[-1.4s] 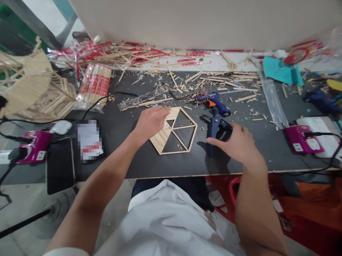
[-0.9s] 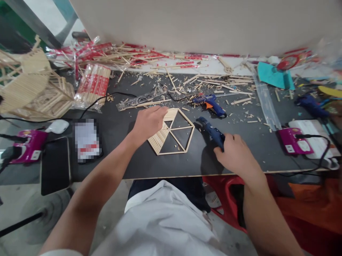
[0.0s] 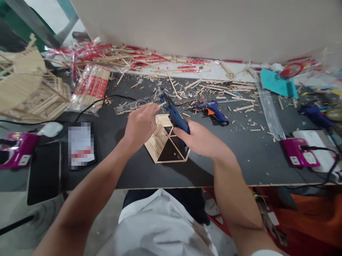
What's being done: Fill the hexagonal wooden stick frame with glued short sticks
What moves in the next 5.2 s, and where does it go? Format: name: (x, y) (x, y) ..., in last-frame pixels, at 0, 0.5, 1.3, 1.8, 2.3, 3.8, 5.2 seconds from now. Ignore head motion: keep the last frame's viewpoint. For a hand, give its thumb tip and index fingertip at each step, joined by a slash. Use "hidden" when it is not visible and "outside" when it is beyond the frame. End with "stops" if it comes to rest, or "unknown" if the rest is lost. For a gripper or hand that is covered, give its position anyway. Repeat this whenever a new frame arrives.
blue cutting shears: (175, 116) (172, 116) (171, 116) (171, 115) (171, 116) (210, 132) hidden
left hand: (155, 109)/(159, 111) (157, 111)/(160, 112) (158, 112)/(161, 114) (158, 112)/(161, 113) (156, 111)/(161, 114) (154, 109)/(158, 107) (162, 115)/(164, 112)
right hand: (173, 128)/(173, 130) (172, 130)/(175, 133) (173, 131)/(176, 134) (174, 131)/(175, 133) (169, 127)/(176, 138) (209, 141)/(221, 136) (199, 120)/(187, 109)

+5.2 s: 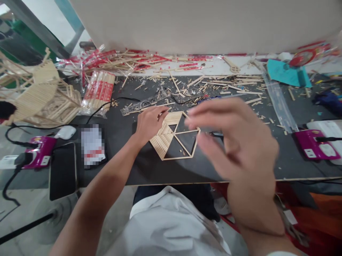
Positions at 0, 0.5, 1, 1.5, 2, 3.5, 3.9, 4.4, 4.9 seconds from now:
blue hot glue gun with orange trigger: hidden (214, 103) (218, 94) (209, 95) (209, 98) (192, 105) stops
short wooden stick piece: hidden hidden (154, 103) (156, 104) (158, 106) (169, 110) (169, 111) (153, 103) (132, 95)
left hand: (166, 113)/(168, 110) (165, 112)/(167, 111) (157, 108)/(158, 100) (158, 106)/(160, 104) (159, 107)/(161, 106) (168, 112)/(168, 112) (166, 112)/(166, 112) (155, 104)/(155, 104) (134, 97)/(133, 101)
right hand: (202, 113)/(190, 104) (211, 109)/(220, 105) (208, 103)/(218, 99) (204, 107)/(209, 104) (204, 108)/(210, 105) (191, 115)/(196, 111) (190, 115)/(196, 111) (193, 114)/(197, 109) (192, 114)/(197, 108)

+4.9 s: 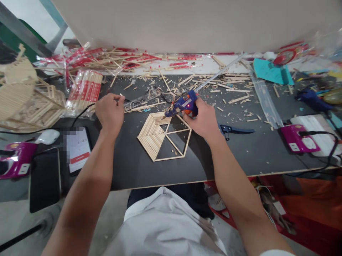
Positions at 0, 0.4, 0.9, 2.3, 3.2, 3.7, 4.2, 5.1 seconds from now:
blue hot glue gun with orange trigger: (185, 105) (186, 104) (186, 104) (180, 109) (181, 109) (192, 104) (190, 107) (191, 108)
left hand: (123, 97)/(123, 101) (119, 103)/(120, 99) (120, 102)/(118, 102) (150, 112)/(150, 109) stops
right hand: (184, 113)/(188, 108) (184, 113)/(188, 108) (185, 113)/(190, 108) (185, 117)/(185, 115) (186, 117)/(183, 114) (195, 114)/(192, 107) (195, 115)/(191, 109) (198, 115)/(189, 106)

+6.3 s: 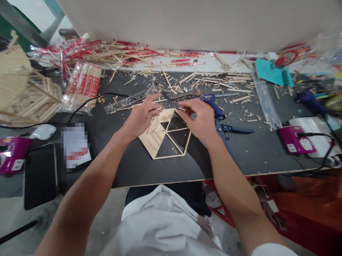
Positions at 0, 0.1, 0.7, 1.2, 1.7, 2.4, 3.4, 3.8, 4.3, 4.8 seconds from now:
short wooden stick piece: (159, 108) (165, 112) (164, 120) stops
left hand: (155, 111)/(162, 97) (158, 114)/(163, 101) (157, 111)/(157, 110) (158, 114)/(159, 115) (159, 115)/(159, 116) (161, 117)/(160, 116) (165, 121)/(159, 116) (161, 118)/(159, 115) (161, 122)/(159, 115) (159, 121)/(159, 117)
right hand: (181, 110)/(179, 106) (172, 116)/(167, 112) (170, 120)/(169, 124) (168, 120)/(167, 124) (168, 120)/(167, 123) (167, 120)/(168, 123) (171, 119)/(168, 121) (172, 117)/(169, 120) (170, 118)/(171, 120) (166, 121)/(168, 122)

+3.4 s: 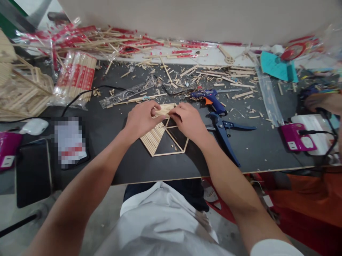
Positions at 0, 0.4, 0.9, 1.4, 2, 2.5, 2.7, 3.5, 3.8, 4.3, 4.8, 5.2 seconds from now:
long wooden stick: (144, 97) (144, 97) (144, 97) (144, 97) (146, 97) (146, 98) (146, 91) (164, 101) (169, 98) (168, 87) (180, 84) (193, 81)
left hand: (164, 117)/(158, 111) (160, 113)/(158, 110) (160, 117)/(158, 110) (158, 116)/(158, 112) (140, 99)/(142, 98) (138, 97)/(140, 101) (133, 93)/(136, 95) (155, 100)/(156, 92) (153, 98)/(148, 89) (173, 116)/(171, 107) (166, 112)/(166, 113) (139, 88)/(140, 89)
right hand: (170, 114)/(168, 117) (172, 113)/(168, 116) (169, 114)/(170, 115) (166, 117)/(168, 118) (178, 107)/(174, 109) (178, 107)/(174, 109) (178, 107)/(173, 109) (177, 105)/(176, 100) (183, 100)/(182, 102) (178, 103)/(177, 105) (182, 102)/(179, 104) (189, 97)/(186, 97)

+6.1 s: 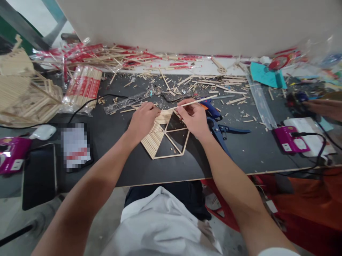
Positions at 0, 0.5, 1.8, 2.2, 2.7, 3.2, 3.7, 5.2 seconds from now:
long wooden stick: (196, 102) (188, 109) (185, 107) (182, 112) (182, 110) (191, 107) (187, 110) (182, 112)
left hand: (158, 113)/(161, 115) (148, 104)/(150, 104) (160, 101)/(160, 106) (170, 113)/(167, 116) (158, 108)/(159, 111) (149, 109)/(154, 102) (173, 126)/(174, 115) (158, 111)/(160, 114)
right hand: (176, 107)/(178, 107) (181, 102)/(177, 104) (180, 102)/(182, 107) (175, 107)/(174, 110) (178, 104)/(177, 108) (182, 101)/(182, 104) (180, 104)/(176, 106) (180, 106)/(181, 104)

